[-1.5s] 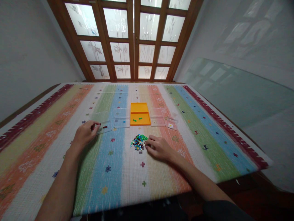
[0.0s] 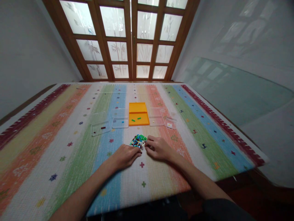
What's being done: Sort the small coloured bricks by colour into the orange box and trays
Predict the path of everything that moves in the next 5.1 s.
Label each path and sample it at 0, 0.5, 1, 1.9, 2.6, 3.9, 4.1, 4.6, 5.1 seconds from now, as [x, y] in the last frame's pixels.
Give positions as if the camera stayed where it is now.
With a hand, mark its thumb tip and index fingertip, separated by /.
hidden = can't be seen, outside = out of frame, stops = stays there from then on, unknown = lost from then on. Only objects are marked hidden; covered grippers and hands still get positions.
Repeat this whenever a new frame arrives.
dark brown brick: [140, 151] [105, 124] [98, 124] [98, 131] stops
green brick: hidden hidden hidden hidden [143, 135] [142, 120] stops
small blue brick: hidden hidden hidden hidden hidden hidden hidden [130, 143] [117, 121]
left hand: [140, 154]/[138, 157] [104, 126]/[104, 126] [97, 124]/[93, 123] [89, 124]/[89, 119] [123, 136]/[125, 134] [128, 149]/[130, 148] [127, 149]/[129, 148] [126, 148]/[129, 148] [116, 123]/[117, 123]
right hand: [147, 148]/[146, 149] [148, 147]/[147, 149] [148, 147]/[147, 149] [148, 146]/[147, 148] [144, 136]/[143, 137] [143, 120]/[143, 122] [147, 123]/[144, 123] [152, 133]/[150, 134] [151, 134]/[149, 136]

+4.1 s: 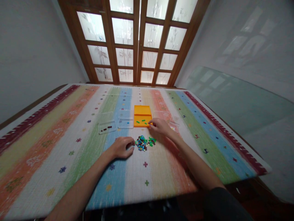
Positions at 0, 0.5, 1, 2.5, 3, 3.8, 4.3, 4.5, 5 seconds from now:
small blue brick: hidden [134, 143] [123, 121] hidden hidden [125, 125] stops
small blue brick: hidden hidden hidden [142, 136] [129, 124] stops
left hand: [131, 148]/[134, 148] [131, 147]/[133, 147] [123, 123]/[123, 123] [141, 139]/[142, 139] [129, 126]/[129, 126] [120, 117]/[121, 118] [137, 138]/[139, 137] [139, 141]/[141, 139] [137, 141]/[139, 140]
right hand: [151, 125]/[148, 125] [155, 135]/[153, 136] [155, 136]/[153, 138] [154, 138]/[151, 139] stops

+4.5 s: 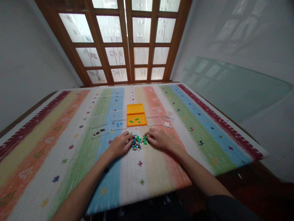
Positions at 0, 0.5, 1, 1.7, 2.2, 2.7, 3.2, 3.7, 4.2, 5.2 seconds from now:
small white brick: hidden hidden hidden [142, 143] [142, 143] [154, 123] [155, 117] hidden hidden hidden
small white brick: hidden hidden hidden hidden hidden [132, 142] [130, 137] [134, 140] [144, 129] [160, 114]
left hand: [133, 140]/[136, 139] [131, 141]/[133, 140] [130, 143]/[133, 140] [130, 147]/[130, 147] [130, 147]/[132, 145] [131, 145]/[132, 146] [130, 138]/[130, 139] [133, 141]/[134, 141] [129, 141]/[132, 138] [126, 139]/[129, 138]
right hand: [148, 137]/[145, 137] [148, 138]/[146, 138] [148, 136]/[146, 136] [143, 145]/[142, 144] [142, 144]/[141, 144] [156, 124]/[155, 124] [156, 119]/[154, 119] [136, 142]/[133, 140] [146, 130]/[144, 131] [160, 115]/[159, 116]

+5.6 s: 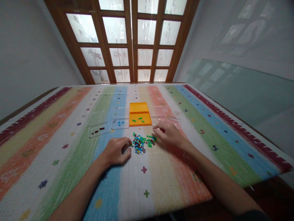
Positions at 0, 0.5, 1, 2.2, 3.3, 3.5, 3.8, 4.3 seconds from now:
small yellow brick: hidden hidden [139, 147] [172, 117] [172, 124] stops
small yellow brick: hidden hidden hidden hidden [148, 141] [148, 141] [149, 138] [174, 119]
left hand: [129, 149]/[130, 148] [132, 151]/[133, 150] [132, 151]/[134, 150] [132, 148]/[134, 147] [134, 150]/[137, 146] stops
right hand: [156, 130]/[154, 132] [139, 154]/[137, 155] [141, 147]/[140, 149] [172, 119]/[170, 119] [151, 143]/[149, 143] [151, 144]/[149, 145] [152, 138]/[151, 140] [175, 119]/[175, 120]

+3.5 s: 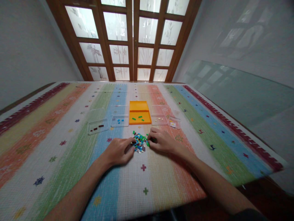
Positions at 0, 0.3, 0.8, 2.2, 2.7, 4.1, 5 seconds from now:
small yellow brick: [148, 139] [149, 136] [174, 118] [174, 123] stops
left hand: [133, 148]/[137, 143] [134, 148]/[137, 143] [134, 147]/[137, 143] [134, 147]/[138, 140] [137, 150]/[139, 147] [136, 152]/[141, 148] [136, 151]/[142, 149]
right hand: [150, 142]/[148, 143] [152, 137]/[151, 138] [174, 118]/[174, 119] [147, 141]/[142, 141] [145, 143]/[142, 143] [147, 140]/[145, 142] [147, 140]/[145, 142]

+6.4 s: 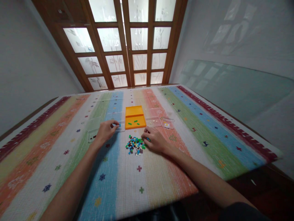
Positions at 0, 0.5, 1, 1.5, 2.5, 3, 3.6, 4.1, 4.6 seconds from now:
left hand: [118, 126]/[119, 126] [117, 124]/[120, 124] [122, 134]/[125, 134] [119, 128]/[123, 128] [121, 125]/[122, 125] [122, 126]/[122, 126] [127, 134]/[128, 135] [142, 153]/[142, 152] [140, 149]/[140, 148]

